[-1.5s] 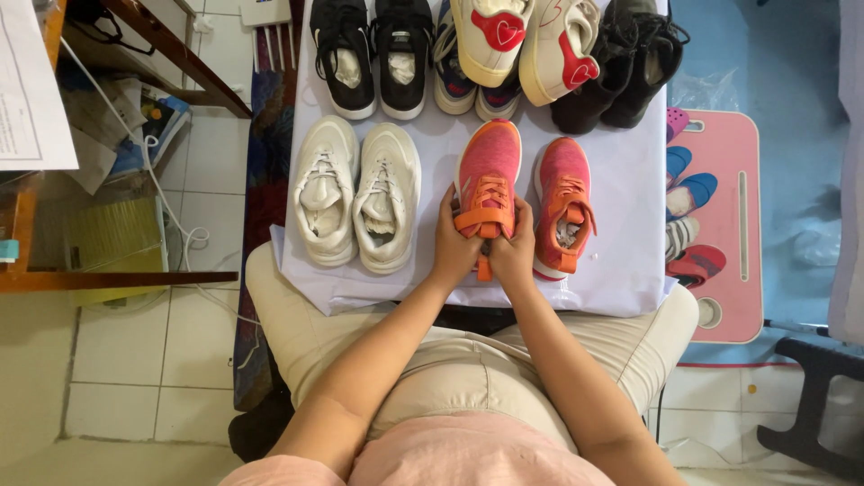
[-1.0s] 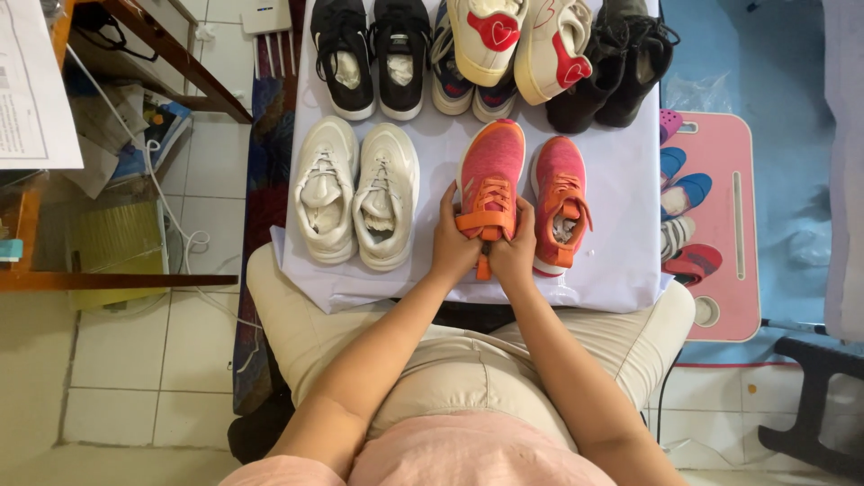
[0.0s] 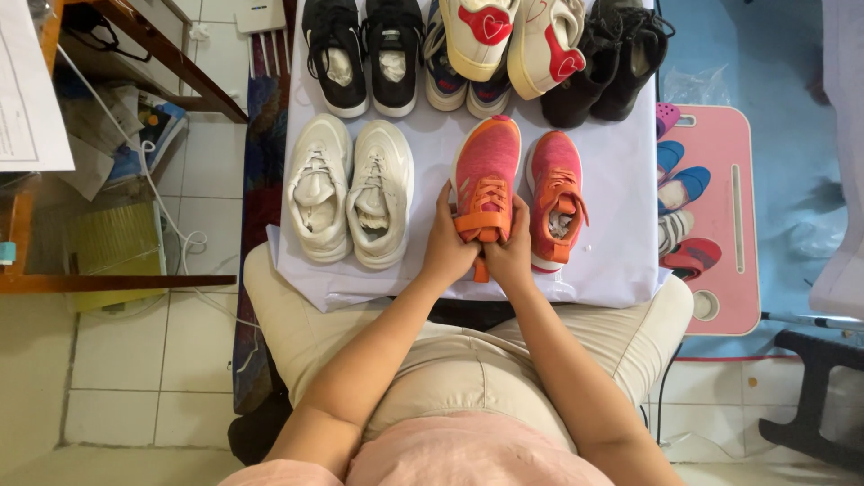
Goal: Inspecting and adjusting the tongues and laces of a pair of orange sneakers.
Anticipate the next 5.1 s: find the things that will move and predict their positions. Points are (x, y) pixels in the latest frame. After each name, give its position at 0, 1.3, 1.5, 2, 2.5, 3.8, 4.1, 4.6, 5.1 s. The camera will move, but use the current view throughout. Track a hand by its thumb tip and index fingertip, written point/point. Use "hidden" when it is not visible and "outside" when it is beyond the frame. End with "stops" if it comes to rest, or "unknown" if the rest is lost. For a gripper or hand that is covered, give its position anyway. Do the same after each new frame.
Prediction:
pink and orange sneaker: (487, 186) (486, 181) (489, 182) (485, 182) (487, 183) (482, 200) (479, 212) (478, 210) (474, 200)
left hand: (477, 243)/(445, 185) (482, 239)/(453, 181) (480, 238)/(453, 181) (477, 236)/(449, 186) (480, 237)/(452, 186) (478, 232)/(437, 192) (481, 237)/(462, 178) (473, 220)/(472, 179) (488, 219)/(501, 180)
right hand: (487, 233)/(507, 195) (501, 228)/(513, 188) (504, 228)/(514, 190) (502, 230)/(511, 189) (500, 230)/(509, 191) (500, 230)/(508, 201) (489, 238)/(509, 205) (596, 210)/(619, 189) (573, 212)/(587, 190)

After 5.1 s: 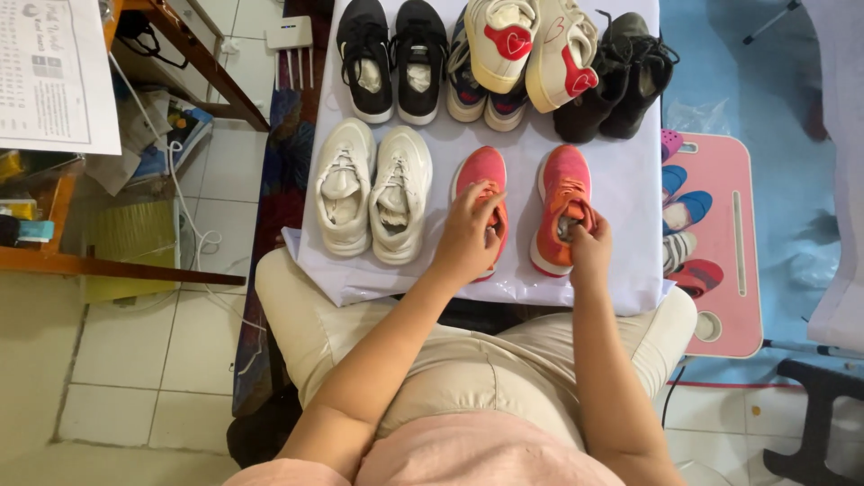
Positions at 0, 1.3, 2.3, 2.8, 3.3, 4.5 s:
pink and orange sneaker: (563, 211) (546, 207) (529, 208) stops
left hand: (491, 231)/(504, 193) (505, 239)/(514, 212) (539, 235)/(539, 218) stops
right hand: (573, 229)/(587, 209) (552, 248)/(573, 226) (534, 250)/(553, 228) (542, 252)/(560, 237) (544, 252)/(554, 229) (537, 258)/(540, 237)

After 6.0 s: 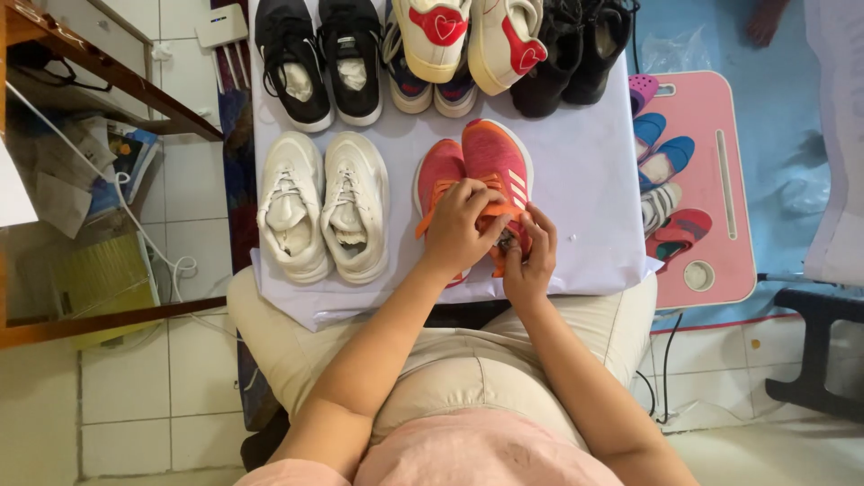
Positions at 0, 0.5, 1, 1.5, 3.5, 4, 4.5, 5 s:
pink and orange sneaker: (498, 193) (497, 194) (501, 196) (502, 197) (522, 194) (526, 193) (517, 200) (489, 211)
right hand: (518, 241)/(521, 217) (517, 243)/(522, 216) (509, 247)/(538, 213) (514, 248)/(528, 214) (532, 252)/(555, 222) (536, 253)/(559, 222) (527, 260)/(546, 230) (503, 260)/(516, 240)

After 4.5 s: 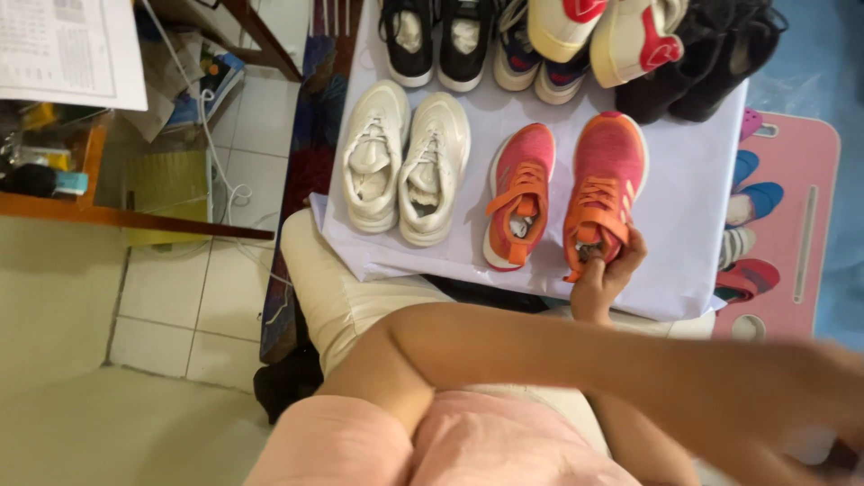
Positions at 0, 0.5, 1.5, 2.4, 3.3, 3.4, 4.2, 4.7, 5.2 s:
pink and orange sneaker: (603, 194) (575, 200) (573, 194) (571, 192) (573, 188) stops
right hand: (598, 258)/(627, 231) (574, 253)/(595, 235) (570, 247)/(594, 222) (571, 241)/(585, 225) (571, 242)/(605, 227) (571, 242)/(610, 226) (572, 245)/(589, 216) stops

